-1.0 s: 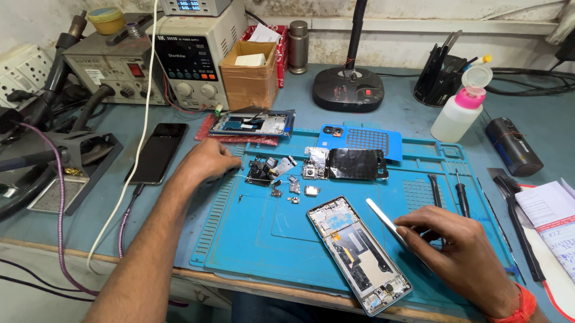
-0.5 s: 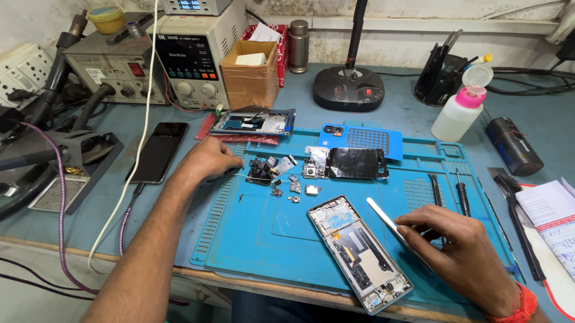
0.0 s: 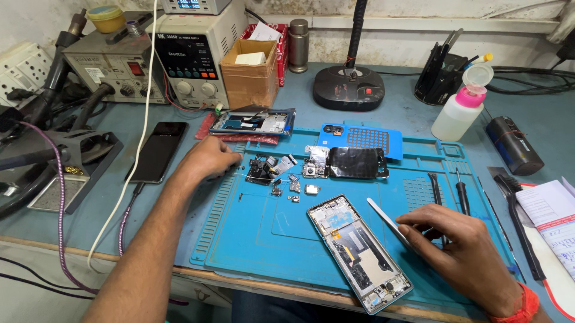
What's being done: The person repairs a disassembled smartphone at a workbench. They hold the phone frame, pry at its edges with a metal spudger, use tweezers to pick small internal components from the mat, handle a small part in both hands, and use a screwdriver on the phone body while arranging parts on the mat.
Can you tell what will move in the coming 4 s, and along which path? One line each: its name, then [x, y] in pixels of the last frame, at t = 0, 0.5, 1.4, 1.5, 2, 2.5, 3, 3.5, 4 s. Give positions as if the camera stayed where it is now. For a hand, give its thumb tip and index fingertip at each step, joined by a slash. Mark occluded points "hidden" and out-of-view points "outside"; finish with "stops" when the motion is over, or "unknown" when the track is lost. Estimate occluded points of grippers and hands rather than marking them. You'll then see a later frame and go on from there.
open silver phone frame: [358, 255] [358, 255] [364, 264] [365, 264] [372, 263] [374, 257] [373, 258] [369, 255] [368, 252]
metal tweezers: [395, 230] [398, 232] [534, 294] [527, 308] outside outside outside outside outside
left hand: [239, 159]/[227, 167] [285, 178]/[280, 167] outside/[352, 312] outside/[357, 308] outside/[353, 301] [334, 309]/[342, 289] [340, 313]/[344, 292] [341, 312]/[343, 290] [341, 308]/[341, 288]
right hand: [401, 231]/[398, 217] [394, 237]/[409, 240] [499, 282]/[491, 270] [508, 295]/[485, 286] [437, 315]/[443, 302] outside/[425, 317] outside/[420, 321] outside/[402, 321] outside

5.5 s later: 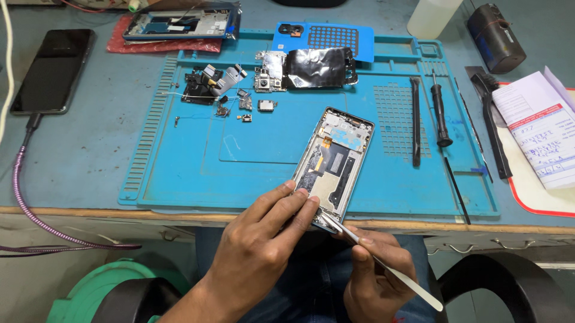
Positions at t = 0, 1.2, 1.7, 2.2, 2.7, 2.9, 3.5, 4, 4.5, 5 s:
metal tweezers: [377, 258] [377, 256] [376, 256] [376, 256] [376, 256] [377, 256] [376, 257] [376, 255] [377, 255] [394, 242]
left hand: [294, 226]/[313, 198] [293, 222]/[312, 195] [293, 221]/[311, 196] [293, 223]/[312, 196] [292, 222]/[312, 196] [291, 223]/[312, 195] [290, 223]/[312, 196] [290, 222]/[313, 194] [296, 222]/[313, 197] [310, 224]/[311, 199]
right hand: [357, 247]/[365, 240] [356, 244]/[365, 238] [357, 243]/[364, 238] [354, 246]/[363, 241] [354, 246]/[363, 240] [356, 246]/[363, 241] [355, 246]/[361, 241] [356, 247]/[364, 240] [357, 245]/[363, 238] [373, 233]/[379, 221]

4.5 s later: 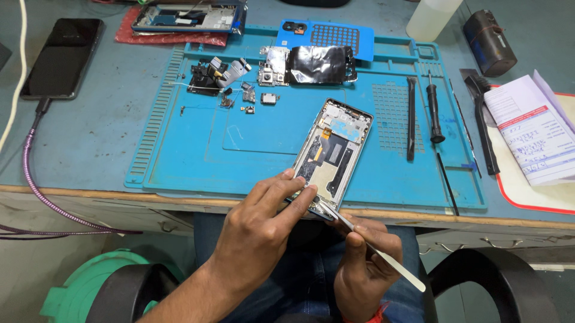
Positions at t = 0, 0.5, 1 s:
metal tweezers: [370, 245] [387, 232] [387, 231]
left hand: [294, 212]/[311, 187] [307, 213]/[309, 189] [313, 214]/[314, 185]
right hand: [352, 235]/[358, 229] [367, 224]/[373, 213] [368, 221]/[372, 213]

